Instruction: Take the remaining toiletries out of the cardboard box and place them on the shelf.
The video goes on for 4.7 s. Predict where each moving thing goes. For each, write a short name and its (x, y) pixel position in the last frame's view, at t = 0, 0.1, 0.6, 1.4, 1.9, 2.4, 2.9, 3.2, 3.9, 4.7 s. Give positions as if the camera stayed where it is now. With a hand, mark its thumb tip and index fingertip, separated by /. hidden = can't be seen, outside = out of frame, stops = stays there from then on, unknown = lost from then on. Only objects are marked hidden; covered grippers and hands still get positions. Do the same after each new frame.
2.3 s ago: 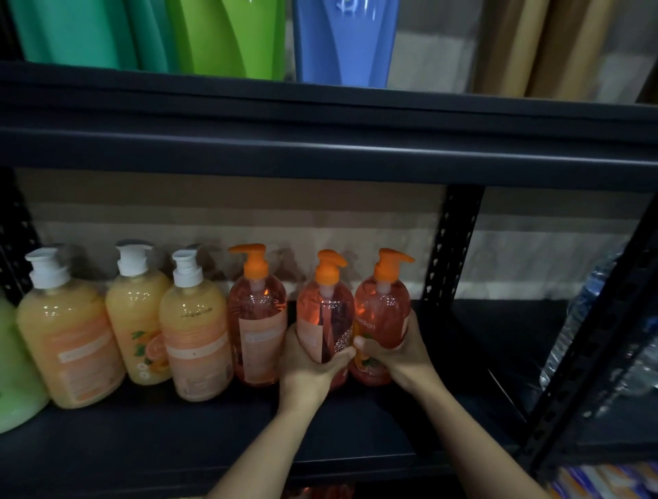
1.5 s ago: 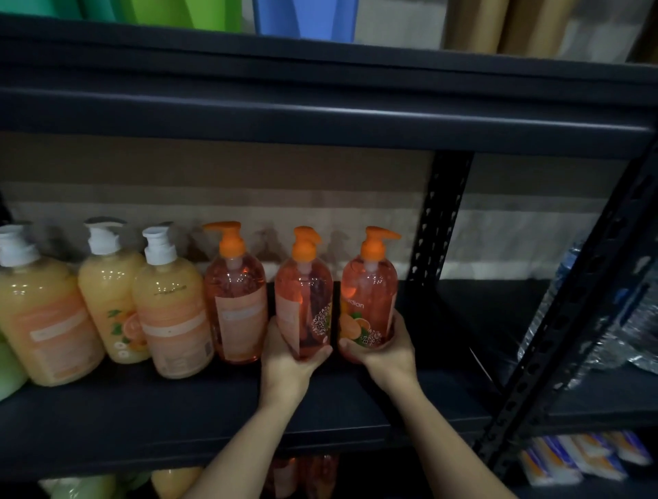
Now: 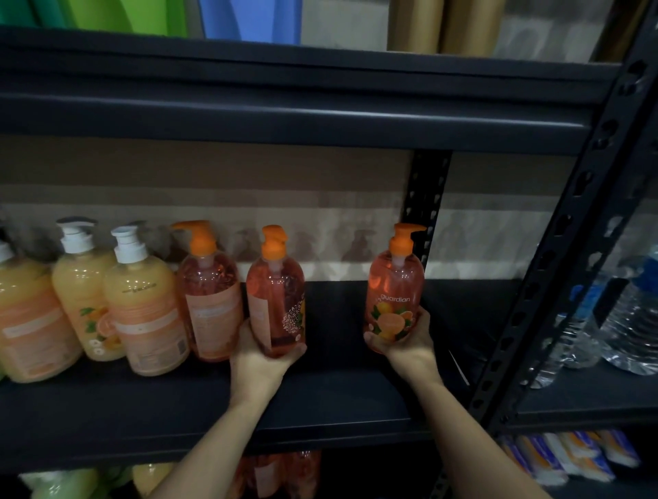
orange pump soap bottle: (394, 291) (394, 292) (393, 292) (391, 290) (390, 289) (390, 289) (391, 289) (392, 289) (393, 289) (407, 281)
orange pump soap bottle: (276, 296) (276, 296) (330, 289) (339, 290) (339, 287) (339, 288) (340, 288) (340, 289) (342, 288) (337, 291)
left hand: (305, 347)/(267, 321) (305, 347)/(268, 323) (354, 344)/(323, 309) (362, 345)/(325, 307) (367, 326)/(317, 299) (354, 325)/(318, 303) (365, 339)/(330, 304) (360, 341)/(333, 307) (371, 334)/(334, 302) (216, 396)/(192, 371)
right hand: (366, 337)/(407, 306) (362, 338)/(404, 307) (361, 337)/(401, 307) (362, 338)/(399, 305) (359, 336)/(396, 304) (364, 339)/(400, 303) (366, 336)/(403, 301) (367, 336)/(405, 300) (365, 332)/(401, 300) (190, 357)/(254, 312)

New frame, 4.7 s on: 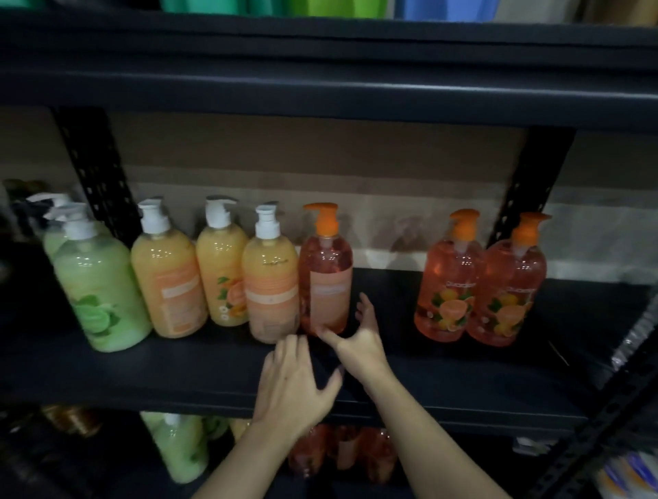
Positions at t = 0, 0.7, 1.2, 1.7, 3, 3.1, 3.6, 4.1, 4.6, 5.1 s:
orange pump soap bottle: (326, 276) (326, 276) (376, 305) (488, 325) (511, 316) (515, 316) (509, 314) (508, 313) (505, 311) (500, 309)
left hand: (339, 368)/(308, 344) (342, 376)/(303, 353) (350, 377)/(308, 345) (434, 391)/(381, 343) (457, 383)/(403, 336) stops
right hand: (311, 329)/(359, 294) (298, 324)/(338, 289) (352, 363)/(380, 321) (458, 386)/(478, 336) (489, 367)/(525, 316) (482, 368)/(532, 315) (484, 369)/(521, 332) (468, 361)/(521, 330) (459, 360)/(516, 328) (462, 358)/(505, 332)

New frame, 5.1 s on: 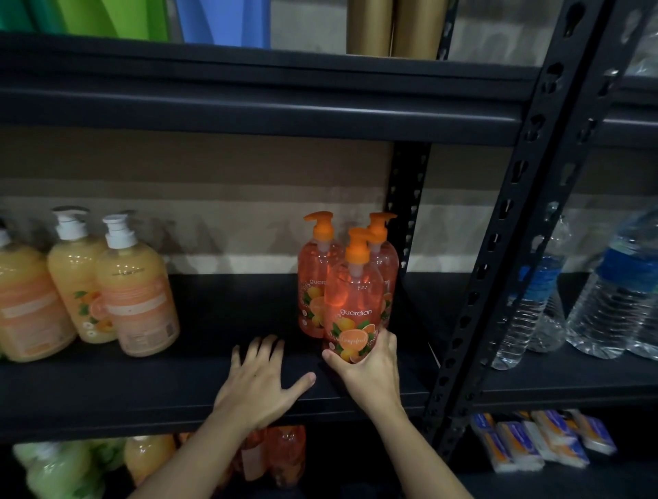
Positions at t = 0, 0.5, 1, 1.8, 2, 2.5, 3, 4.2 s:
peach soap bottle with white pump: (137, 291) (137, 291) (137, 291) (137, 291) (139, 286) (151, 285) (185, 281) (227, 270)
peach soap bottle with white pump: (78, 282) (78, 282) (78, 282) (78, 282) (79, 276) (86, 277) (91, 276) (120, 272)
left hand: (312, 373)/(282, 335) (312, 373)/(283, 334) (312, 374)/(283, 335) (89, 320)/(56, 316) (96, 319)/(54, 303) (109, 322)/(65, 308) (128, 317)/(68, 306) (146, 312)/(96, 299)
right hand: (323, 351)/(370, 322) (326, 351)/(371, 321) (325, 352)/(378, 315) (127, 338)/(187, 298) (88, 338)/(165, 294) (101, 335)/(164, 299) (148, 337)/(191, 296) (195, 317)/(237, 281)

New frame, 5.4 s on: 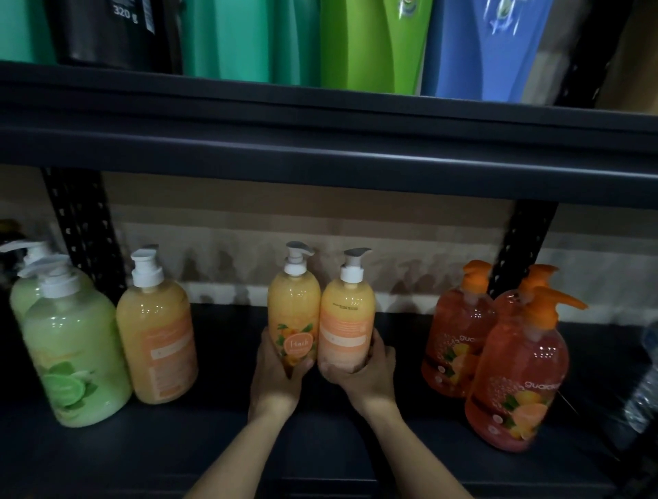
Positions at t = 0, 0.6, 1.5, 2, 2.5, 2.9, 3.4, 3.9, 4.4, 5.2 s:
peach soap bottle with white pump: (156, 331) (156, 331) (156, 331) (156, 331) (156, 331) (156, 331) (156, 331) (156, 331) (158, 319) (179, 328)
left hand: (311, 360)/(283, 326) (311, 361)/(283, 327) (318, 362)/(278, 327) (305, 365)/(286, 333) (314, 367)/(288, 341) (320, 367)/(286, 339) (319, 367)/(287, 337) (238, 376)/(229, 367) (208, 343)/(124, 342) (212, 358)/(134, 332)
right hand: (320, 370)/(364, 325) (318, 368)/(363, 329) (323, 379)/(347, 337) (322, 370)/(346, 337) (323, 372)/(353, 335) (321, 373)/(346, 339) (323, 375)/(345, 344) (316, 391)/(371, 355) (219, 413)/(240, 373) (235, 421)/(255, 381)

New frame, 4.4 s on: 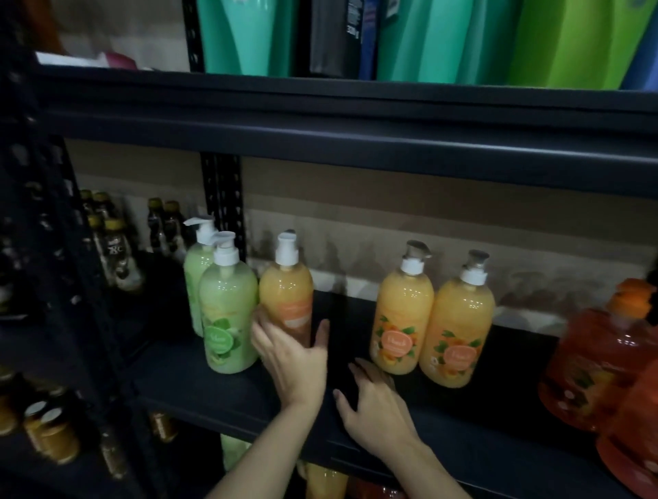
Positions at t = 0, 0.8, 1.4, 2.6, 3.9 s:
peach soap bottle with white pump: (286, 295) (302, 305) (402, 340) (433, 351) (441, 344)
left hand: (329, 323)/(263, 310) (331, 337)/(272, 303) (437, 385)/(372, 335) (453, 392)/(401, 338) (487, 397)/(396, 345)
right hand: (335, 387)/(349, 356) (349, 398)/(363, 366) (441, 427)/(453, 393) (468, 415)/(486, 386) (469, 416)/(487, 387)

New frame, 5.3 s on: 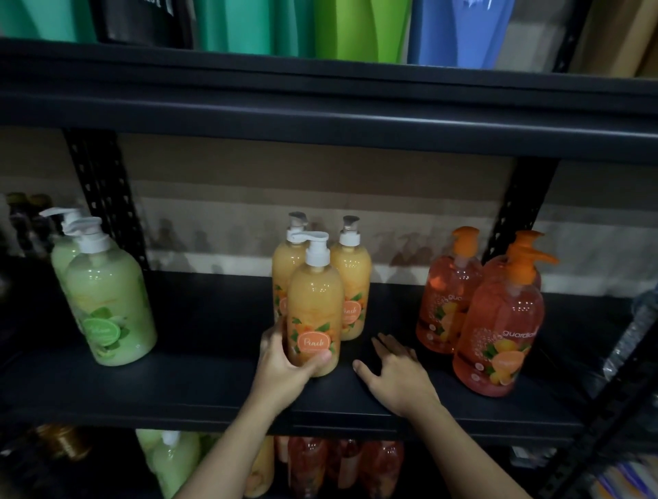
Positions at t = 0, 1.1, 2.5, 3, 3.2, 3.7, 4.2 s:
green soap bottle with white pump: (109, 298) (109, 298) (98, 291) (115, 290) (146, 285) (175, 275) (177, 273)
green soap bottle with white pump: (64, 261) (64, 261) (58, 270) (74, 270) (65, 269) (84, 272) (87, 273)
left hand: (330, 352)/(288, 313) (337, 351)/(291, 323) (70, 289)/(66, 285) (94, 298)/(80, 286) (67, 291)/(76, 285) (117, 313)/(80, 288) (118, 312)/(83, 288)
right hand: (355, 359)/(374, 333) (356, 358)/(376, 333) (56, 345)/(147, 291) (81, 345)/(151, 301) (124, 337)/(167, 303) (150, 320)/(192, 293) (157, 319)/(195, 290)

